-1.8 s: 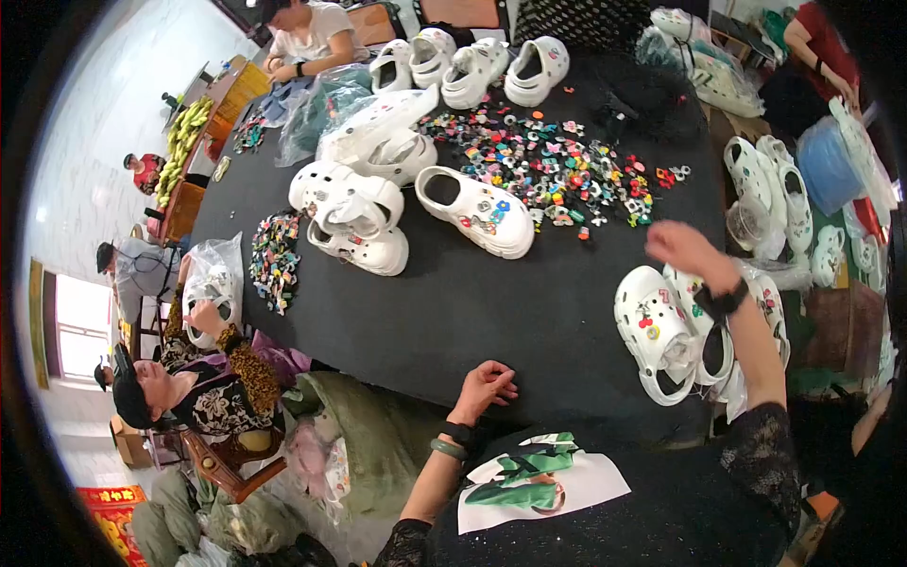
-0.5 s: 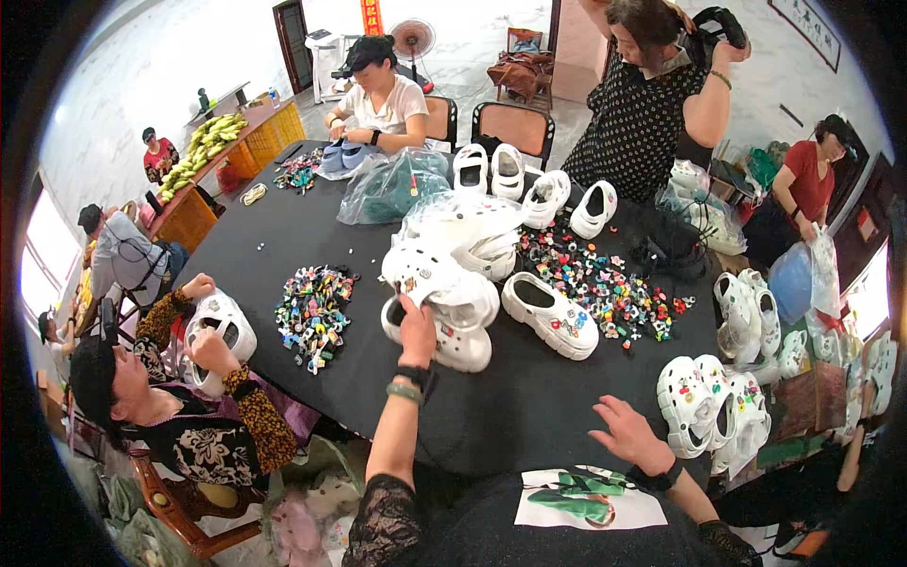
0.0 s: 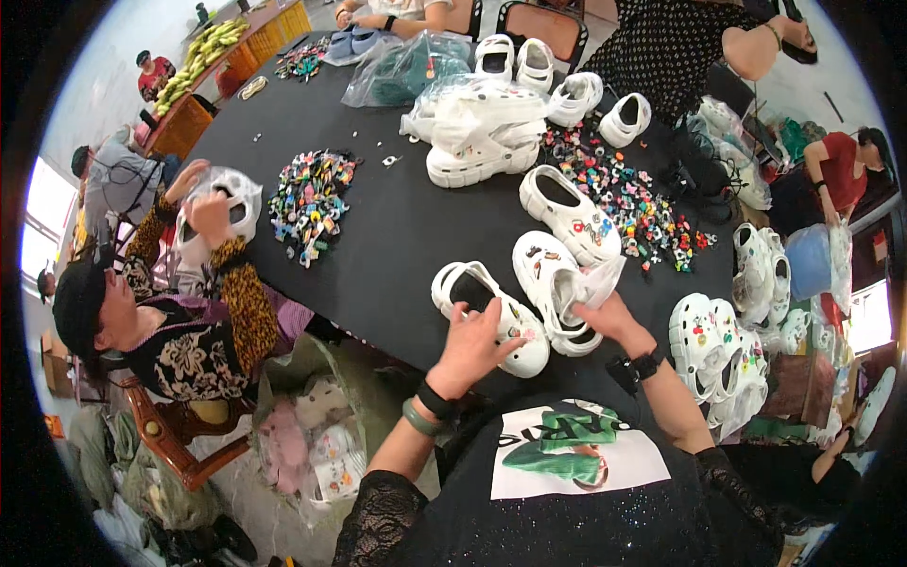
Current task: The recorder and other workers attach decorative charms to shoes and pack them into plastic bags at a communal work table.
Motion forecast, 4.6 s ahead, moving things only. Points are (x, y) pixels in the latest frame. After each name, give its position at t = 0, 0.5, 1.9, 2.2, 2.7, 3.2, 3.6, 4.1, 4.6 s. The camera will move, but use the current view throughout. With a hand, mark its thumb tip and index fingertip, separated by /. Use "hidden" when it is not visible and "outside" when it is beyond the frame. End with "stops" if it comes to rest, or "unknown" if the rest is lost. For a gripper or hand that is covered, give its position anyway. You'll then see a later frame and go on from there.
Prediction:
white clog with small charms: (490, 315) (473, 325) (489, 297) (502, 304) (518, 311) (525, 326) (525, 327) (579, 344) (744, 339)
white clog with dark charms and plastic stuffing: (556, 288) (577, 302) (571, 312) (567, 314) (589, 310) (593, 302) (592, 305) (655, 320) (784, 357)
left hand: (519, 339)/(500, 306) (511, 351)/(496, 341) (534, 383)/(523, 355) (487, 355)/(477, 326) (506, 351)/(498, 333) (523, 389)/(522, 377) (531, 380)/(528, 373) (505, 369)/(510, 364) (495, 348)/(503, 348)
right hand: (575, 306)/(581, 271) (608, 323)/(607, 307) (559, 363)/(558, 344) (539, 344)/(541, 338) (535, 354)/(554, 339) (550, 335)/(578, 312) (550, 325)/(566, 318) (612, 342)/(620, 343) (761, 357)/(763, 366)

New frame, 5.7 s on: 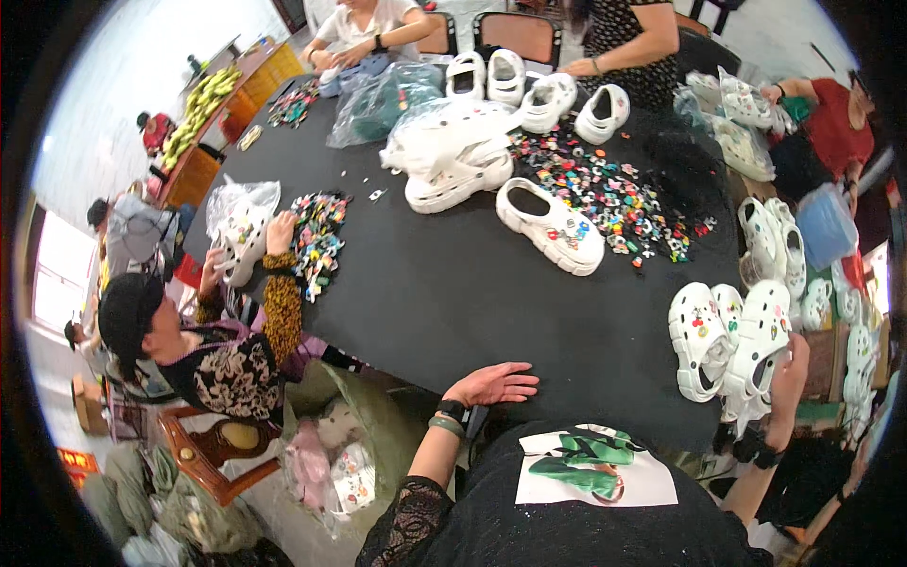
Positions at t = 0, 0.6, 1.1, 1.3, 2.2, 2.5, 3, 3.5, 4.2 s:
white clog with blue flower charms: (551, 227) (549, 226) (461, 253) (466, 252) (490, 317) (514, 360) (514, 360) (499, 355) (567, 333)
white clog with pink charms and plastic stuffing: (459, 181) (459, 181) (459, 181) (459, 181) (492, 240) (531, 297) (550, 305) (552, 311) (625, 303)
left hand: (509, 364)/(530, 366) (459, 401)/(468, 386) (452, 336)/(429, 303) (482, 315)/(443, 271) (455, 362)/(461, 312) (462, 370)/(481, 332) (478, 387)/(467, 343) (466, 385)/(451, 335) (541, 349)/(525, 318)
right hand: (785, 354)/(791, 334) (566, 250)/(582, 199) (487, 273)/(498, 276) (512, 241)/(516, 242) (512, 257)/(508, 240) (547, 325)/(550, 311) (563, 341)/(569, 318) (534, 348)/(537, 330) (606, 330)/(608, 328)

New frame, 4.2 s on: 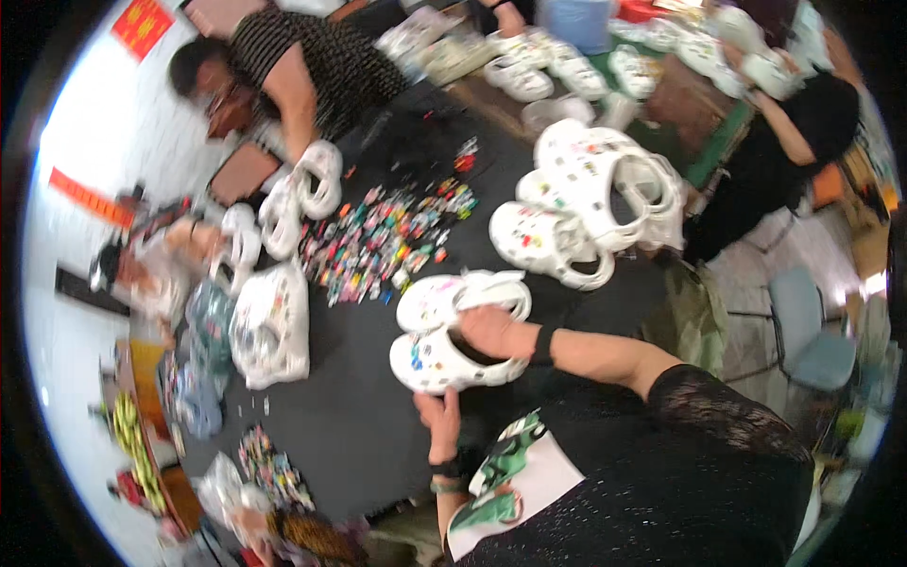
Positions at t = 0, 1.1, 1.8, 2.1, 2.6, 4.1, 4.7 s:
white clog with blue flower charms: (453, 360) (404, 391) (405, 391) (406, 391) (402, 393) (345, 444) (345, 444)
white clog with pink charms and plastic stuffing: (459, 299) (451, 367) (450, 368) (448, 372) (436, 385) (383, 430) (383, 430)
left hand: (452, 389)/(421, 380) (446, 410)/(431, 390) (450, 415)/(430, 416) (451, 412)/(424, 406) (441, 421)/(424, 408) outside outside
right hand: (470, 330)/(473, 325) (469, 373)/(488, 345) (469, 404)/(460, 399) (468, 402)/(461, 399) (468, 423)/(447, 413) (557, 559)/outside (553, 529)/(503, 554)

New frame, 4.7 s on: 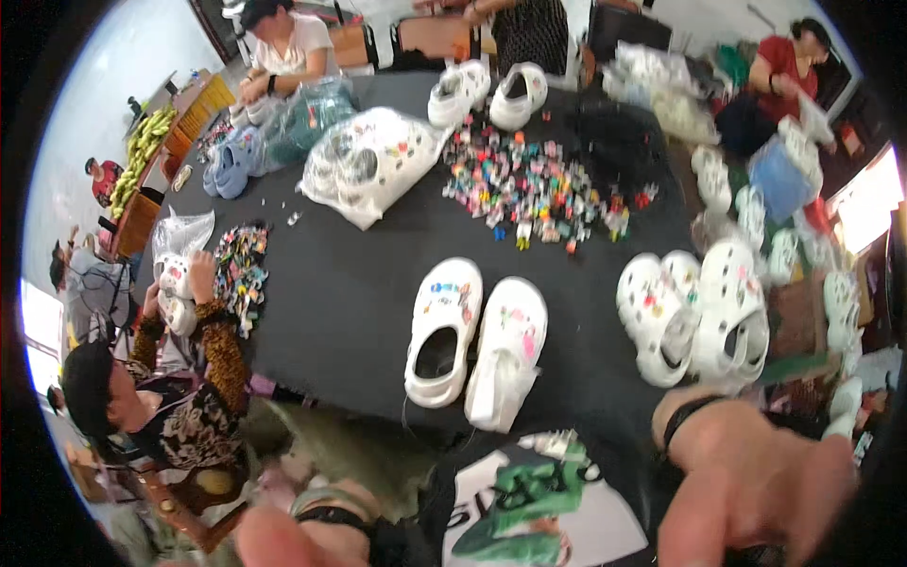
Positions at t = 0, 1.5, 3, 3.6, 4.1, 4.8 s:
white clog with blue flower charms: (444, 330) (445, 321) (480, 331) (480, 326) (481, 330) (779, 241)
white clog with pink charms and plastic stuffing: (506, 352) (501, 351) (546, 302) (540, 291) (544, 290) (833, 254)
left hand: outside (478, 367)/(454, 342) (473, 371)/(470, 357) (477, 363)/(466, 339) (468, 379)/(464, 354) (468, 380)/(464, 355)
right hand: (731, 548)/(744, 552) (527, 349)/(539, 306) (525, 333)/(535, 319) (513, 313)/(526, 303) (536, 314)/(544, 302) (810, 265)/(813, 266)

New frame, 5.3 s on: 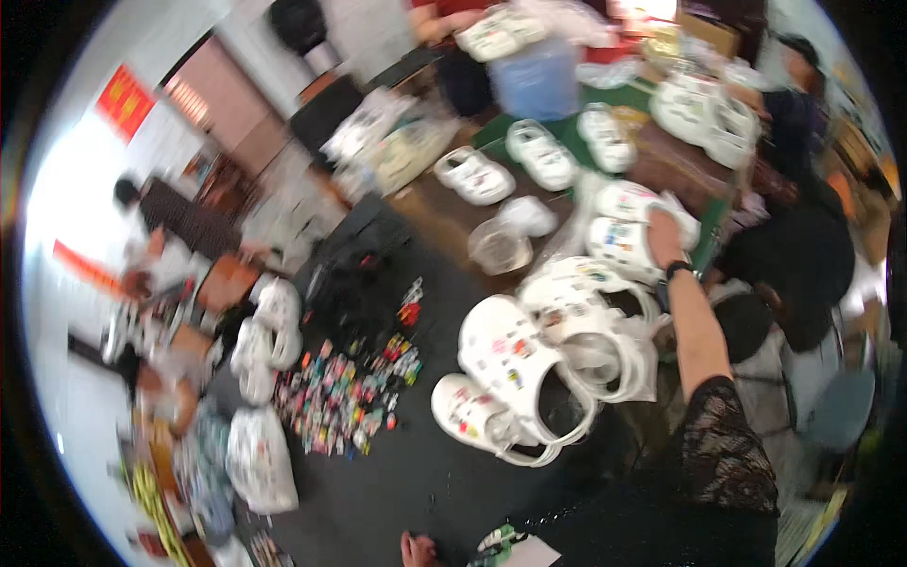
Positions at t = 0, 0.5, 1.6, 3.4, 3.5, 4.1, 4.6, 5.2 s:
white clog with blue flower charms: (631, 248) (650, 224) hidden hidden hidden hidden hidden hidden
left hand: (412, 539)/(411, 528) (423, 533)/(419, 523) outside outside unknown
right hand: (655, 221)/(653, 214) (679, 208)/(678, 200) (357, 500)/(355, 489) (481, 498)/(486, 492) (489, 501)/(492, 494) (491, 512)/(493, 504) (490, 512)/(492, 505) (473, 517)/(473, 511)

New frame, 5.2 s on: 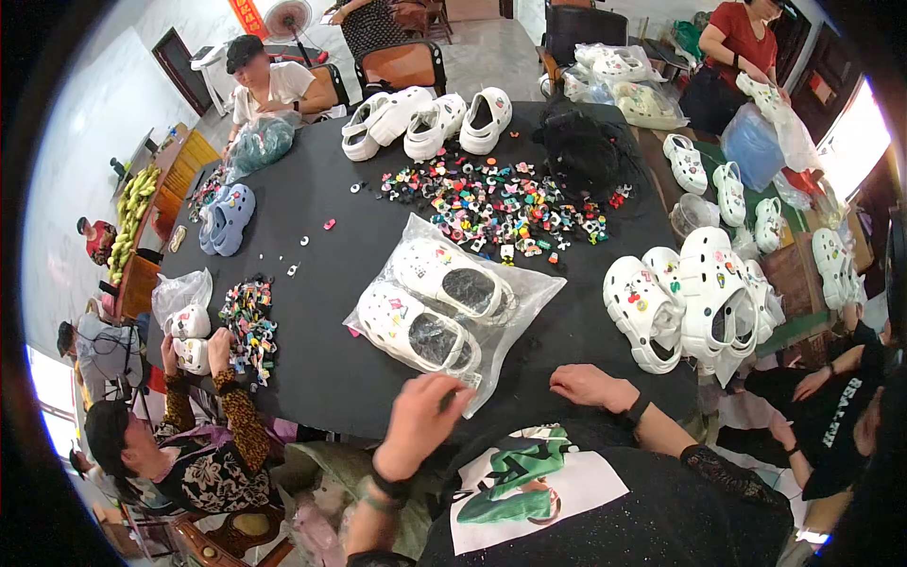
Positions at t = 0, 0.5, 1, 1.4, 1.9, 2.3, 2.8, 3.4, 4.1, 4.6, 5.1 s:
left hand: (474, 401)/(455, 386) (497, 398)/(476, 378) (483, 400)/(477, 388) (489, 409)/(476, 388) (489, 404)/(475, 390) (487, 402)/(481, 399) (489, 394)/(484, 392) (465, 415)/(458, 412) (453, 413)/(451, 413) (437, 411)/(439, 410) (447, 415)/(449, 414)
right hand: (554, 391)/(555, 386) (513, 387)/(515, 376) (522, 330)/(530, 345) (516, 327)/(517, 332) (520, 327)/(521, 335) (507, 355)/(513, 365) (506, 363)/(514, 380) (511, 348)/(516, 368) (511, 351)/(516, 370) (522, 333)/(526, 356) (471, 412)/(463, 402)

